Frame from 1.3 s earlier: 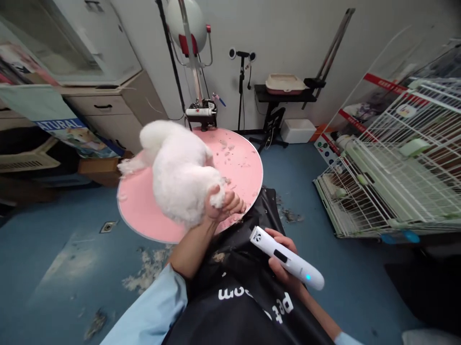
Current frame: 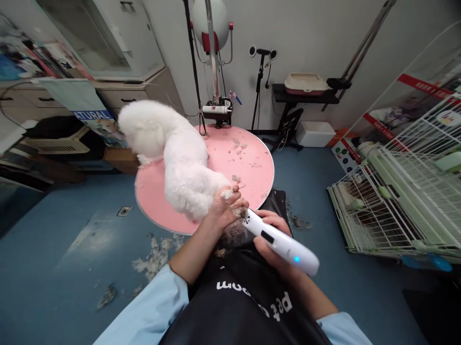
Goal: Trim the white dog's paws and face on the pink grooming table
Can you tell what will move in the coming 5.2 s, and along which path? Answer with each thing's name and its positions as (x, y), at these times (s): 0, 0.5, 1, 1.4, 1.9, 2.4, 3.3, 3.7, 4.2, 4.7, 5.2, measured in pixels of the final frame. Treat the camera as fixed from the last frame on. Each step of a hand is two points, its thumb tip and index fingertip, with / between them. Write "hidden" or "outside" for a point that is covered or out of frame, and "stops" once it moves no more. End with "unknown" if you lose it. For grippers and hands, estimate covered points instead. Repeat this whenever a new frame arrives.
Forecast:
white electric pet clipper: (279, 241) (284, 227) (279, 248) (275, 249) (278, 234) (281, 217) (249, 261) (221, 223) (235, 225) (212, 219) (221, 221)
fluffy white dog: (180, 156) (169, 163) (167, 168) (167, 166) (164, 162) (167, 164) (188, 169) (213, 160) (211, 159) (212, 160) (199, 170)
left hand: (234, 187)/(234, 190) (227, 188)/(226, 190) (228, 184)/(228, 185) (230, 184)/(229, 185) (224, 181)/(223, 182) (229, 186)/(230, 185) (211, 186)/(212, 187) (200, 194)/(201, 199) (186, 194)/(189, 205) (198, 197)/(196, 200) (201, 202)/(199, 198)
right hand: (257, 236)/(264, 223) (283, 233)/(274, 218) (258, 252)/(273, 228) (249, 248)/(269, 227) (258, 239)/(266, 221) (268, 229)/(267, 209) (240, 245)/(234, 239) (225, 214)/(222, 220) (234, 225)/(227, 223) (204, 227)/(206, 223) (213, 220)/(215, 220)

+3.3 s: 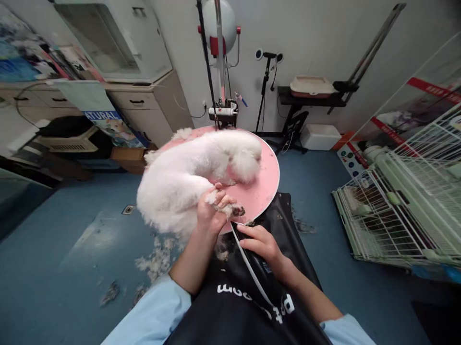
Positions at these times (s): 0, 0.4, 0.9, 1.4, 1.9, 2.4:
white electric pet clipper: (256, 266) (226, 226) (240, 228) (217, 222) (225, 224) (230, 227)
fluffy white dog: (196, 171) (220, 163) (217, 161) (218, 162) (205, 172) (196, 181)
left hand: (218, 189)/(219, 189) (206, 196)/(206, 201) (191, 196)/(194, 207) (204, 199)/(201, 202) (206, 204)/(204, 200) (198, 212)/(196, 209)
right hand: (247, 249)/(240, 243) (230, 217)/(227, 223) (240, 228)/(232, 226) (209, 229)/(211, 225) (218, 223)/(220, 222) (226, 224)/(226, 229)

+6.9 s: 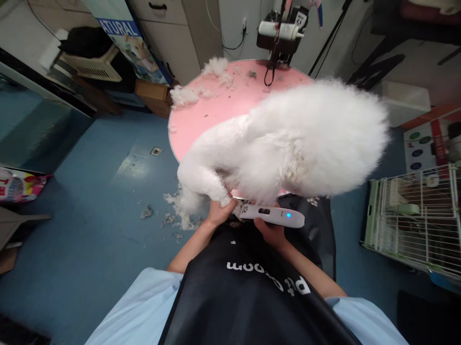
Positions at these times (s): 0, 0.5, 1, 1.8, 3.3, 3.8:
white electric pet clipper: (271, 215) (270, 220) (272, 221) (279, 201) (282, 203) (288, 209)
fluffy white dog: (274, 149) (275, 149) (274, 151) (282, 142) hidden (288, 134)
right hand: (257, 216)/(264, 207) (254, 222)/(262, 210) (254, 221)/(263, 210) (263, 204)/(262, 207) (273, 202)/(270, 206) (272, 206)/(273, 211)

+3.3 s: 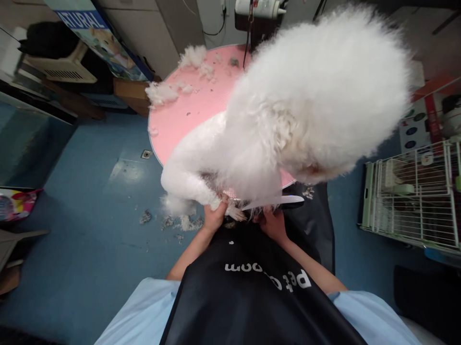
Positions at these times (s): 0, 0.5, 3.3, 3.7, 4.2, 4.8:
white electric pet clipper: (274, 202) (280, 208) (269, 240) (266, 250) (264, 250) (271, 233)
fluffy white dog: hidden (275, 127) (242, 124) (243, 121) (240, 122) (250, 124)
right hand: (264, 203)/(262, 206) (263, 207)/(264, 211) (254, 244)/(257, 227) (249, 242)/(251, 232) (250, 242)/(253, 236) (253, 242)/(254, 224)

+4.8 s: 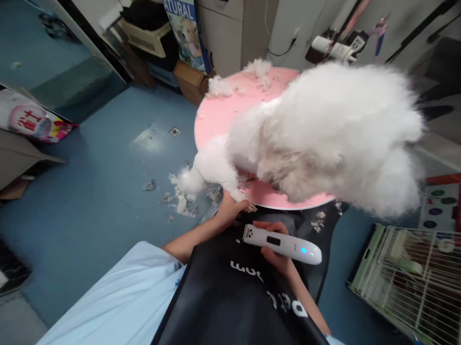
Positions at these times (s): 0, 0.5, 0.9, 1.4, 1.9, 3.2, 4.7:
white electric pet clipper: (282, 244) (288, 225) (284, 231) (260, 237) (289, 235) (276, 263) (290, 242)
fluffy white dog: (295, 142) (297, 141) (302, 142) (309, 141) (301, 138) (287, 165) (290, 155)
left hand: (248, 202)/(238, 187) (251, 205)/(242, 193) (249, 206)/(241, 191) (247, 199)/(239, 193) (247, 203)/(237, 190) (251, 165)/(247, 189) (250, 172)/(247, 179)
right hand: (261, 246)/(267, 229) (275, 222)/(279, 216) (264, 225)/(273, 216) (244, 240)/(260, 220) (282, 234)/(278, 221) (267, 245)/(273, 249) (285, 250)/(284, 231)

